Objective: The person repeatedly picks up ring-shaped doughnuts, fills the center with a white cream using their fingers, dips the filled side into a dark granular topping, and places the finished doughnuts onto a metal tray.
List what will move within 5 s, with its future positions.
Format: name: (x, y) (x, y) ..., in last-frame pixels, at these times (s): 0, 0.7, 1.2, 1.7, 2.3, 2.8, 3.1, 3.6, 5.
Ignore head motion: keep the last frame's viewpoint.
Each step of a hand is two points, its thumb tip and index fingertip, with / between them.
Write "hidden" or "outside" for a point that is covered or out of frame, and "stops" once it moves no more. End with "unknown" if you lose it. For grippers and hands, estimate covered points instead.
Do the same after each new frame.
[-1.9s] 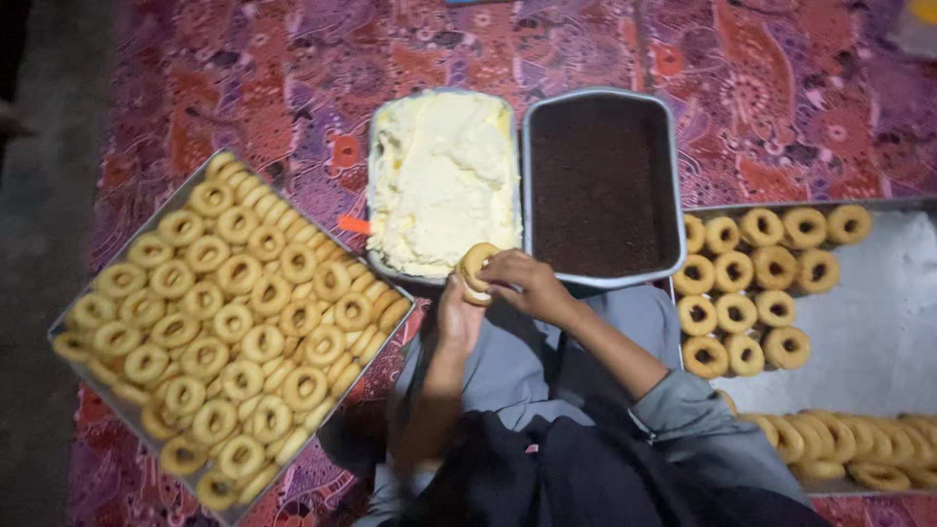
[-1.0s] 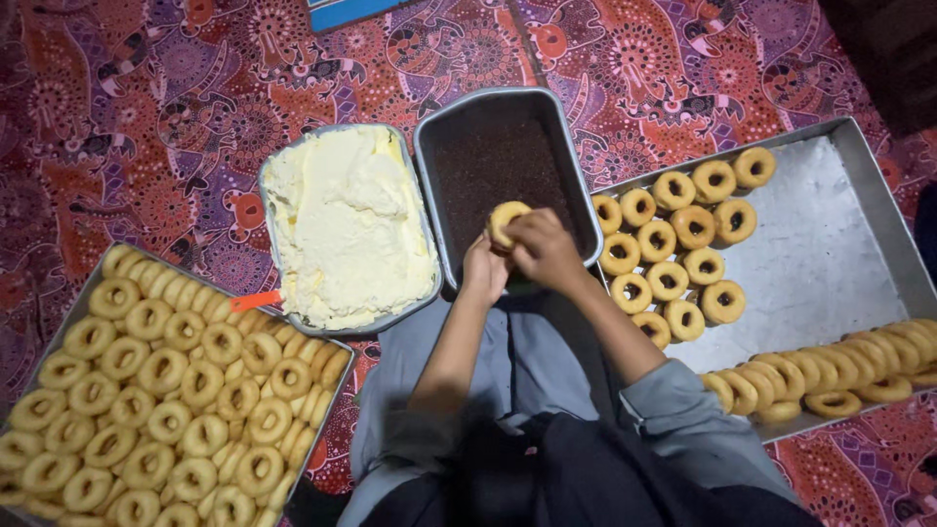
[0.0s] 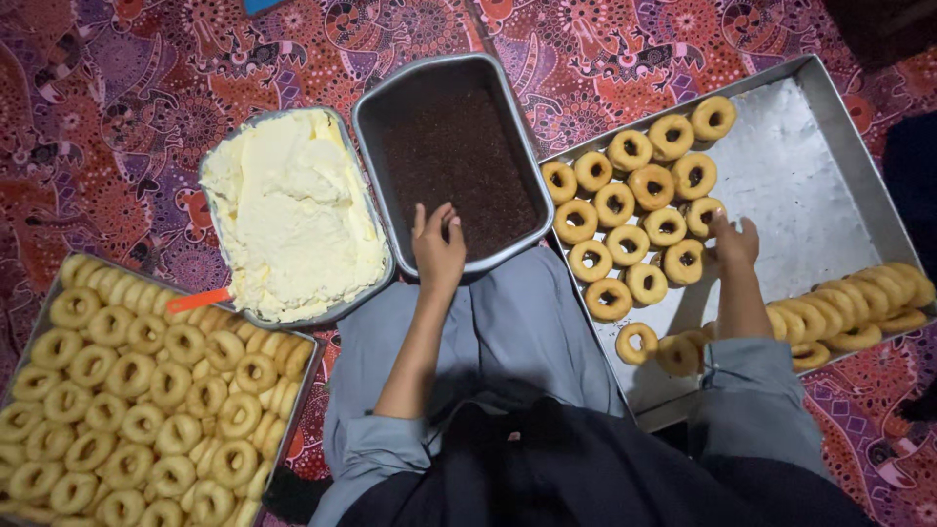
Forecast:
small ring doughnut: (635, 344) hidden hidden (339, 334) (336, 324) (337, 330) (342, 320) (458, 230) hidden
golden ring doughnut: (678, 354) (677, 358) (498, 330) (327, 355) (284, 301) (282, 337) (312, 286) (481, 212) (726, 259)
left hand: (458, 218)/(449, 201) (462, 257)/(437, 223) (463, 308)/(486, 297) (293, 338)/(321, 318) (283, 344)/(302, 319) (288, 344)/(305, 318) (297, 342)/(311, 316) (440, 248)/(434, 241) (417, 250)/(404, 231)
right hand: (715, 208)/(740, 216) (665, 359)/(677, 347) (501, 332)/(503, 307) (325, 386)/(313, 360) (288, 329)/(276, 319) (298, 353)/(283, 345) (311, 313)/(302, 301) (483, 214)/(481, 205) (723, 253)/(724, 254)

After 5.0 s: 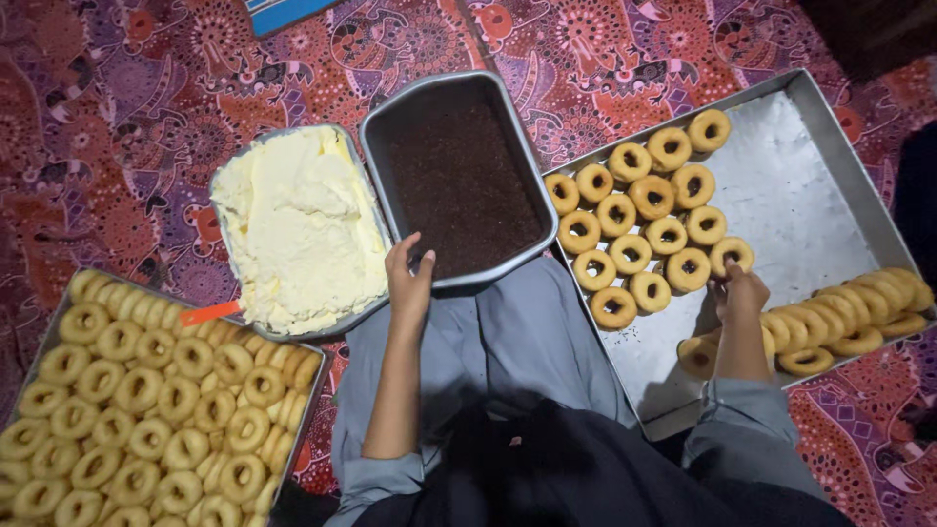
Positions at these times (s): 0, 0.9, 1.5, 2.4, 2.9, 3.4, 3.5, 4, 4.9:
gray tub of chocolate sprinkles: (458, 179) (458, 179) (458, 179) (440, 155) (436, 163) (434, 167) (435, 176) (446, 196) (446, 196)
golden ring doughnut: (700, 357) (700, 357) (700, 357) (700, 357) (700, 357) (700, 357) (700, 357) (700, 357) (479, 348)
left hand: (429, 255)/(415, 237) (367, 345)/(352, 325) (356, 364)/(347, 342) (313, 376)/(310, 359) (309, 366)/(306, 350) (312, 372)/(309, 353) (316, 370)/(312, 352) (329, 369)/(327, 349) (431, 350)/(447, 328)
right hand: (730, 251)/(730, 253) (726, 280)/(764, 289) (719, 297)/(721, 276) (469, 224)/(474, 220) (470, 243)/(473, 237) (472, 252)/(477, 247) (473, 252)/(480, 245) (571, 301)/(563, 294) (467, 388)/(466, 342)

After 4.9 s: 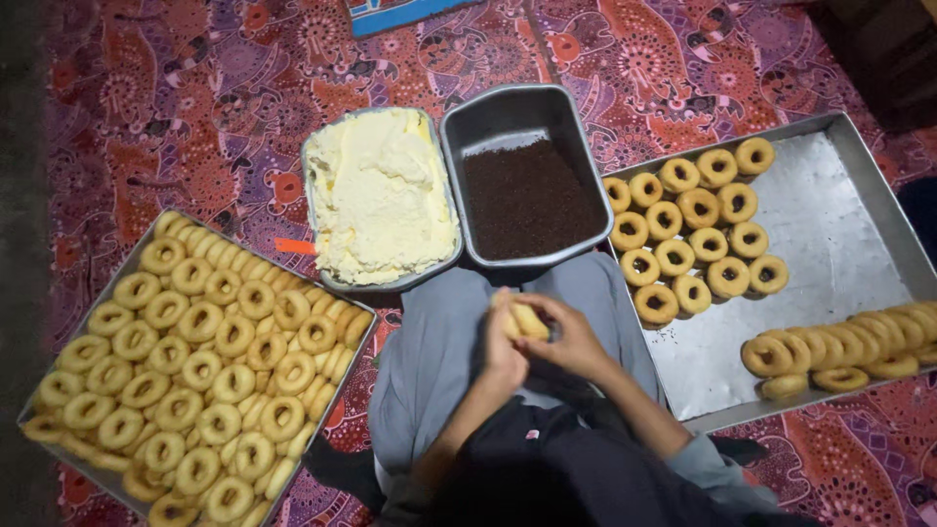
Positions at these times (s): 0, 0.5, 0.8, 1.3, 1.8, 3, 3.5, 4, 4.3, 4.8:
small ring doughnut: (512, 325) (404, 323) (383, 312) (382, 307) (390, 301) (509, 207) hidden hidden hidden hidden
golden ring doughnut: (529, 322) (420, 304) (405, 299) (379, 270) (409, 225) (533, 190) (586, 229) (672, 347) stops
golden ring doughnut: (767, 354) (767, 354) (767, 354) (767, 354) (767, 354) (767, 354) (767, 354) (767, 354) (768, 353) (640, 336)
left hand: (496, 303)/(511, 290) (376, 312)/(405, 288) (375, 316)/(366, 304) (346, 313)/(373, 288) (360, 311)/(382, 288) (493, 207)/(504, 200) (506, 219)/(503, 212) (499, 237)/(491, 224) (497, 242)/(489, 227) (535, 295)/(533, 280)
right hand: (531, 337)/(535, 295) (427, 296)/(420, 274) (402, 293)/(397, 278) (388, 285)/(378, 275) (399, 260)/(393, 247) (545, 204)/(540, 190) (599, 236)/(603, 222) (677, 348)/(687, 346) (759, 353)/(797, 346) (744, 324)/(771, 320)

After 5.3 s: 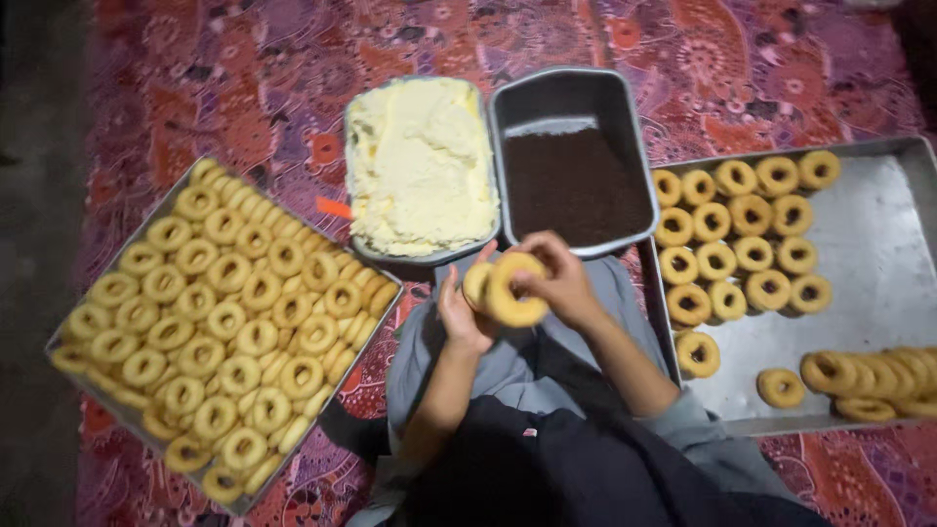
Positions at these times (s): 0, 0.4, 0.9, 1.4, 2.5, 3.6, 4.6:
small ring doughnut: (480, 287) (409, 288) (406, 284) (416, 276) (471, 232) (587, 207) hidden
golden ring doughnut: (515, 288) (421, 283) (401, 253) (439, 207) (496, 230) (593, 188) (707, 395)
left hand: (452, 265)/(494, 244) (388, 280)/(410, 266) (376, 284)/(403, 265) (397, 282)/(408, 260) (457, 235)/(470, 219) (556, 194)/(555, 186) (573, 228)/(565, 199)
right hand: (512, 277)/(523, 250) (434, 301)/(424, 275) (417, 263)/(406, 247) (434, 238)/(423, 222) (517, 243)/(503, 223) (614, 199)/(620, 186) (736, 380)/(731, 371)

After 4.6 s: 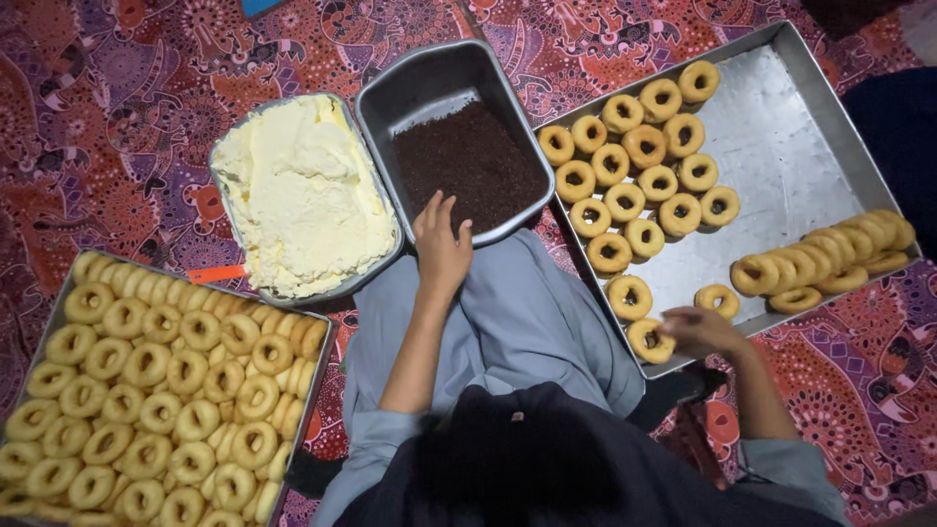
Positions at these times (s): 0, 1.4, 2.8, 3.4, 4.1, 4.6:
small ring doughnut: (716, 303) (428, 282) (363, 310) (409, 271) (457, 205) hidden
golden ring doughnut: (756, 274) (447, 277) (311, 303) (386, 243) (456, 181) (513, 191)
left hand: (467, 224)/(450, 198) (390, 279)/(407, 255) (315, 321)/(325, 299) (369, 278)/(380, 259) (430, 206)/(437, 198) (452, 206)/(448, 198)
right hand: (670, 320)/(667, 311) (447, 279)/(438, 257) (328, 302)/(315, 301) (399, 253)/(391, 246) (468, 196)/(461, 184) (527, 197)/(526, 189)

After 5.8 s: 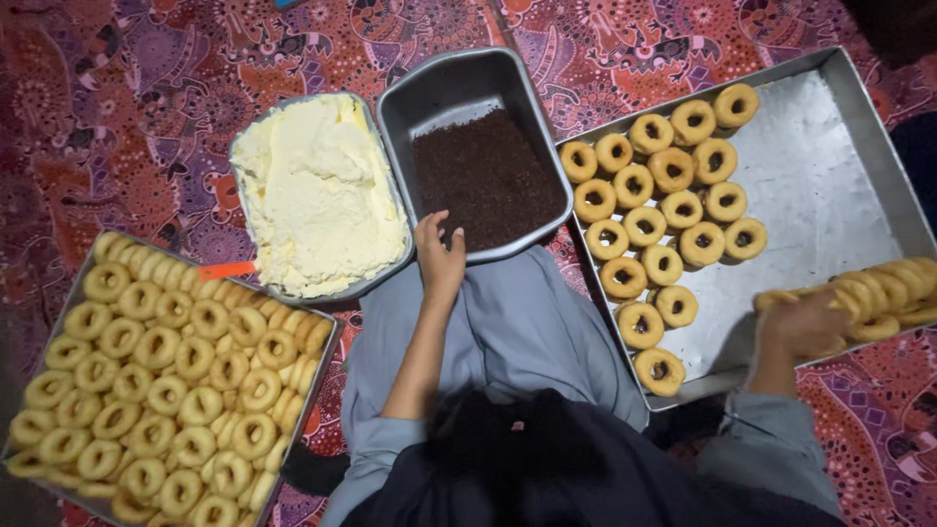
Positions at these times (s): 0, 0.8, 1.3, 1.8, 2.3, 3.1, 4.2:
small ring doughnut: hidden (448, 298) (372, 319) (364, 305) (366, 303) (451, 228) hidden
golden ring doughnut: (780, 306) (446, 309) (326, 283) (324, 250) (315, 274) (483, 215) (678, 281)
left hand: (459, 232)/(445, 213) (410, 290)/(438, 280) (312, 338)/(331, 318) (304, 330)/(316, 308) (299, 328)/(316, 300) (416, 233)/(421, 223) (477, 229)/(454, 201)
right hand: (781, 292)/(818, 298) (440, 313)/(435, 283) (328, 303)/(322, 292) (319, 283)/(309, 273) (321, 297)/(307, 281) (476, 227)/(475, 215) (690, 289)/(689, 274)

